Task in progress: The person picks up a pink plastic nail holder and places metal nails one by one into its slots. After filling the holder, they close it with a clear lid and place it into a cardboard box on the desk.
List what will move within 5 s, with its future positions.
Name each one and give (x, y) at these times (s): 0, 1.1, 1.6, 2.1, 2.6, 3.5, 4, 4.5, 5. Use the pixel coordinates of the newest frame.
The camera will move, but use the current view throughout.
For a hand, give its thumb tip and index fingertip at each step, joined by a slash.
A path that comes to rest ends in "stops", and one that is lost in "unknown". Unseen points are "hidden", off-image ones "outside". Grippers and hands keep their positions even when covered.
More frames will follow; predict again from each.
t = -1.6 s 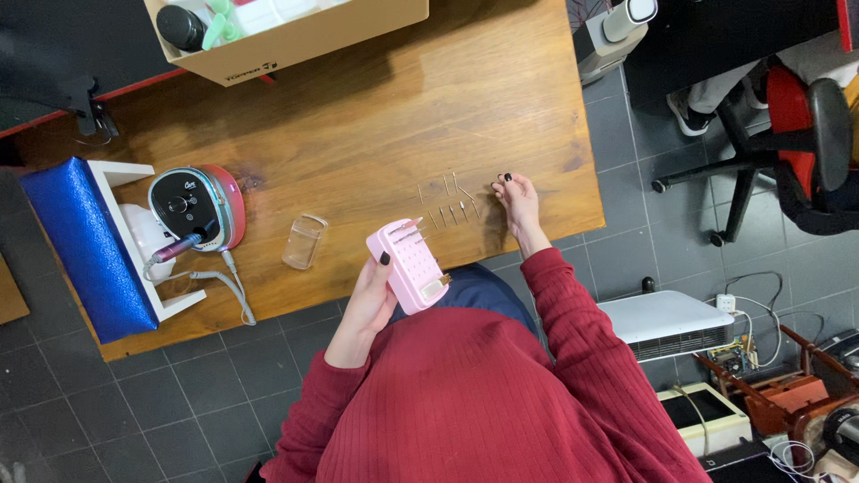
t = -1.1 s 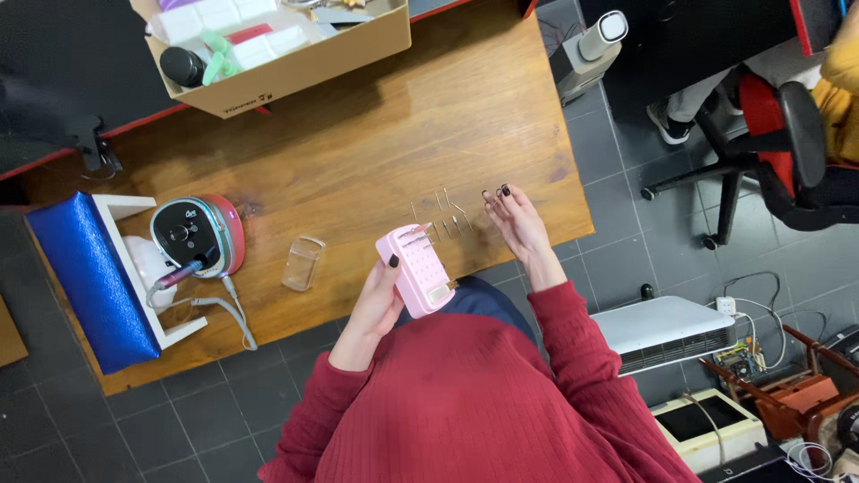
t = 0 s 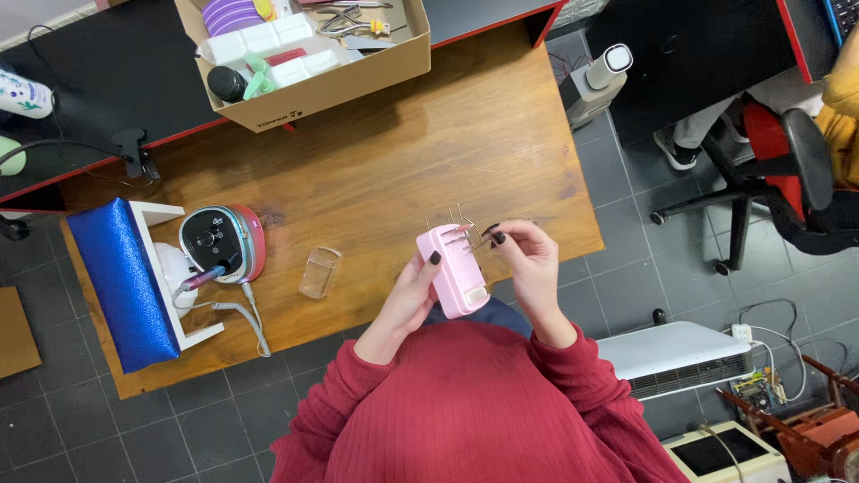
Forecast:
pink plastic nail holder: (452, 270) (451, 270) (412, 272) (404, 283) (405, 288) (409, 278) (419, 269) (439, 259) (445, 261)
thin metal nail bit: (468, 221) (468, 221) (468, 221) (468, 215) (467, 217) (490, 204) (490, 194) (488, 219) (462, 232)
left hand: (443, 246)/(452, 231) (437, 250)/(448, 238) (392, 256)/(404, 247) (384, 266)/(396, 255) (386, 271)/(396, 260) (391, 261)/(402, 253) (401, 252)/(413, 245) (424, 234)/(438, 221) (434, 237)/(447, 225)
right hand: (494, 232)/(494, 228) (486, 237)/(480, 236) (489, 200)/(489, 200) (465, 220)/(467, 210) (463, 222)/(465, 215) (489, 196)/(485, 194) (490, 189)/(488, 177) (500, 205)/(508, 202) (470, 231)/(484, 228)

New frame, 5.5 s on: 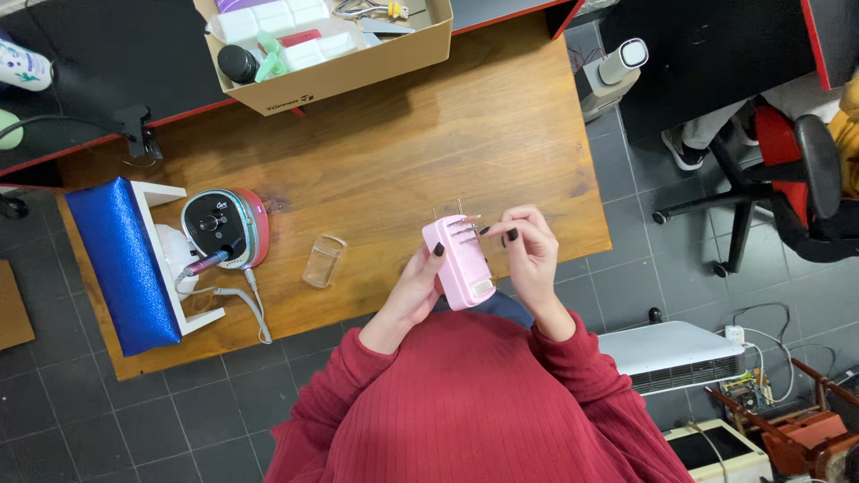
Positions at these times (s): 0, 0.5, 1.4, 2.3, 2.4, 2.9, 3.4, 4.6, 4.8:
pink plastic nail holder: (458, 262) (403, 264) (405, 283) (411, 277) (413, 276) (429, 267) (444, 272) (422, 269) (413, 273)
thin metal nail bit: (460, 205) (460, 205) (459, 206) (470, 196) (471, 194) (476, 227) (453, 246) hidden hidden
left hand: (447, 236)/(460, 222) (384, 248)/(395, 240) (384, 263)/(396, 253) (391, 262)/(400, 250) (392, 263)/(403, 253) (410, 247)/(421, 232) (431, 250)/(440, 233) (408, 254)/(413, 237) (396, 256)/(403, 240)
right hand: (503, 224)/(487, 232) (480, 198)/(479, 196) (458, 205)/(462, 202) (474, 188)/(473, 181) (477, 188)/(476, 180) (484, 216)/(493, 208) (463, 239)/(473, 235) (488, 183)/(484, 185) (476, 195)/(480, 189)

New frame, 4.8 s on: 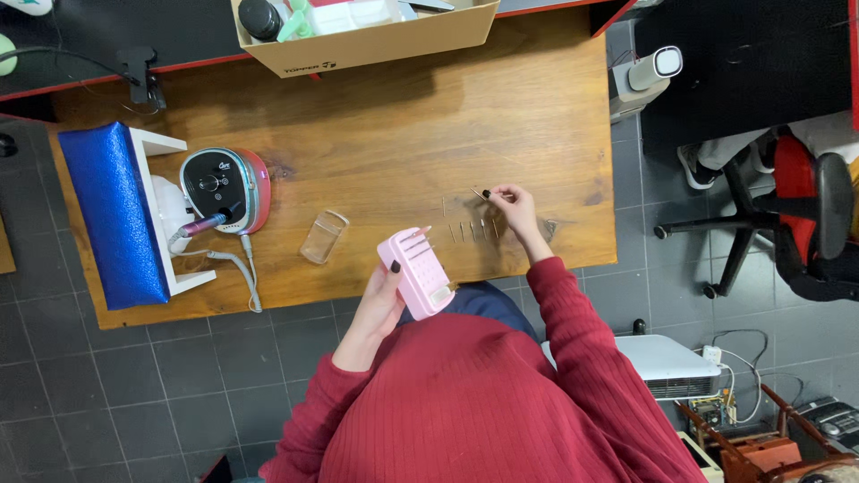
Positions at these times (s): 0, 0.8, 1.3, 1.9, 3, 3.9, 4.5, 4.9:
pink plastic nail holder: (415, 272) (420, 277) (423, 273) (437, 270) (445, 275) (444, 274) (392, 289) (388, 298)
thin metal nail bit: (478, 193) (472, 191) (495, 187) (513, 207) (481, 247) hidden hidden hidden
left hand: (400, 254)/(409, 236) (405, 256)/(411, 247) (407, 253)/(415, 242) (423, 247)/(435, 233) (422, 261)/(454, 228) (419, 256)/(444, 231) (363, 271)/(385, 252) (357, 283)/(379, 261)
right hand: (486, 193)/(491, 188) (470, 192)/(473, 188) (495, 176)/(493, 175) (522, 193)/(519, 186) (492, 242)/(503, 239) (519, 233)/(497, 242) (455, 217)/(455, 198) (445, 221)/(445, 196)

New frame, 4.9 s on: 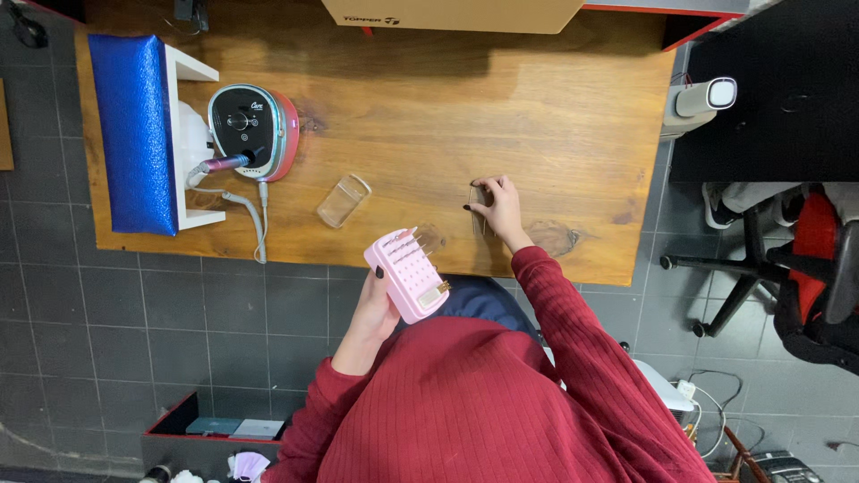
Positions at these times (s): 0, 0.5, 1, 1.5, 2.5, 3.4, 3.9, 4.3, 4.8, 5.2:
pink plastic nail holder: (407, 275) (402, 278) (406, 274) (428, 255) (479, 251) (470, 248) (464, 253) stops
thin metal nail bit: (470, 195) (471, 196) (478, 188) (512, 195) (529, 244) hidden hidden hidden hidden hidden
thin metal nail bit: hidden hidden hidden hidden hidden hidden (524, 227) (523, 221) (524, 217) (542, 215)
left hand: (381, 253)/(403, 235) (378, 258)/(398, 239) (382, 253)/(401, 234) (406, 233)/(426, 215) (478, 224)/(495, 212) (467, 227)/(477, 213) (459, 225)/(472, 214) (457, 229)/(469, 217) (449, 230)/(461, 220) (456, 231)/(467, 222)
right hand: (469, 207)/(474, 182) (466, 205)/(476, 183) (475, 191)/(484, 180) (513, 190)/(513, 187) (536, 239)/(541, 241) (578, 220)/(576, 220) (521, 224)/(531, 217) (516, 219)/(525, 215) (520, 213)/(523, 212) (548, 207)/(558, 200)

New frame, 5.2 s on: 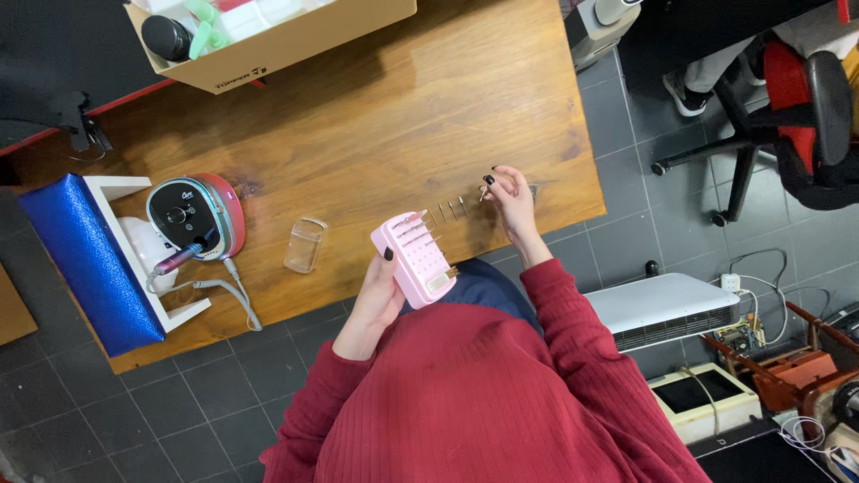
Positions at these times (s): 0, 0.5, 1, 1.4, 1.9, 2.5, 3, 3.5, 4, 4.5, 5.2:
thin metal nail bit: (485, 189) (474, 218) (452, 232) (440, 238) hidden hidden hidden hidden hidden hidden hidden
thin metal nail bit: (462, 204) (462, 204) (462, 204) (462, 204) (462, 204) (459, 204) (459, 204) (465, 194) (475, 206) (436, 238) hidden
left hand: (393, 245)/(409, 228) (407, 238)/(422, 218) (404, 247)/(426, 219) (405, 245)/(424, 218) (401, 240)/(418, 219) (376, 249)/(391, 228) (379, 250)/(393, 230) (384, 247)/(398, 228) (393, 239)/(416, 217) stops
right hand: (490, 179)/(497, 168) (482, 218)/(499, 199) (469, 233)/(484, 218) (459, 240)/(473, 224) (467, 214)/(472, 204) (459, 205)/(465, 195) (459, 205)/(462, 201) (464, 189)/(466, 185) (482, 194)/(481, 182) (448, 234)/(458, 224) (450, 230)/(443, 231)

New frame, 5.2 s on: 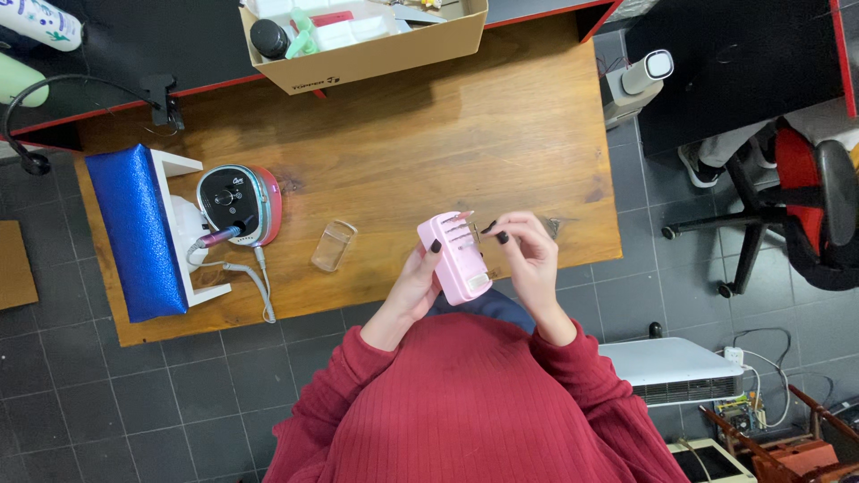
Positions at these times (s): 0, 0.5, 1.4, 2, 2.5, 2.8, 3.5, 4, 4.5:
pink plastic nail holder: (454, 258) (410, 256) (415, 270) (423, 267) (442, 259) (449, 256) (448, 256) (449, 253) (406, 251)
thin metal nail bit: (479, 230) (479, 230) (477, 232) (482, 224) (492, 221) (487, 228) (465, 241) (459, 242) hidden
left hand: (441, 237)/(455, 219) (393, 234)/(405, 224) (397, 252)/(406, 241) (407, 245)/(416, 234) (427, 237)/(437, 227) (439, 233)/(447, 221) (439, 236)/(448, 217) (438, 233)/(447, 214) (387, 229)/(397, 219)
right hand: (495, 230)/(489, 230) (491, 206)/(494, 203) (477, 232)/(483, 225) (485, 218)/(486, 213) (499, 212)/(497, 203) (499, 221)/(503, 215) (478, 230)/(478, 229) (481, 232)/(477, 228) (478, 214)/(482, 209)

